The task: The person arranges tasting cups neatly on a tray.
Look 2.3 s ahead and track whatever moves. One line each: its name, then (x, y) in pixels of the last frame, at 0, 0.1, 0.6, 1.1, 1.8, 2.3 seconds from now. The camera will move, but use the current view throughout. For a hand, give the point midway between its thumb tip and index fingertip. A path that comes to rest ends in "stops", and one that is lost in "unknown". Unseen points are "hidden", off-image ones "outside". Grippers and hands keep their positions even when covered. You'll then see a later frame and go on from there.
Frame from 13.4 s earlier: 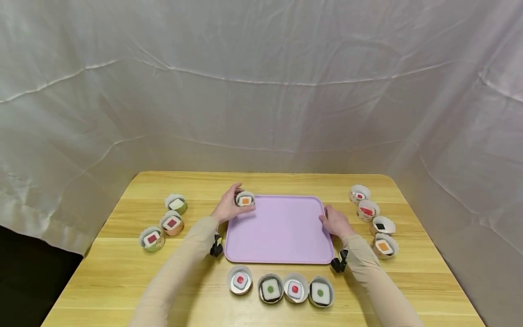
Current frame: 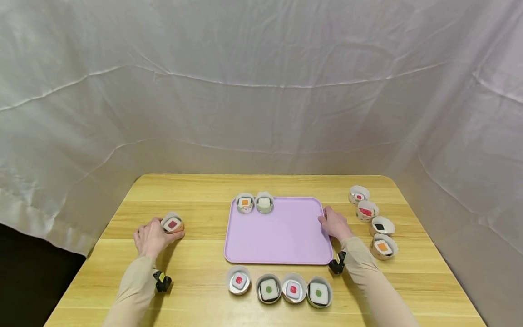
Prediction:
tasting cup with dark-red-topped orange sushi: (172, 223) (172, 223) (171, 223) (172, 223) (176, 218) (185, 214)
left hand: (174, 228) (175, 228) (175, 227) (175, 227) (179, 221) (188, 216)

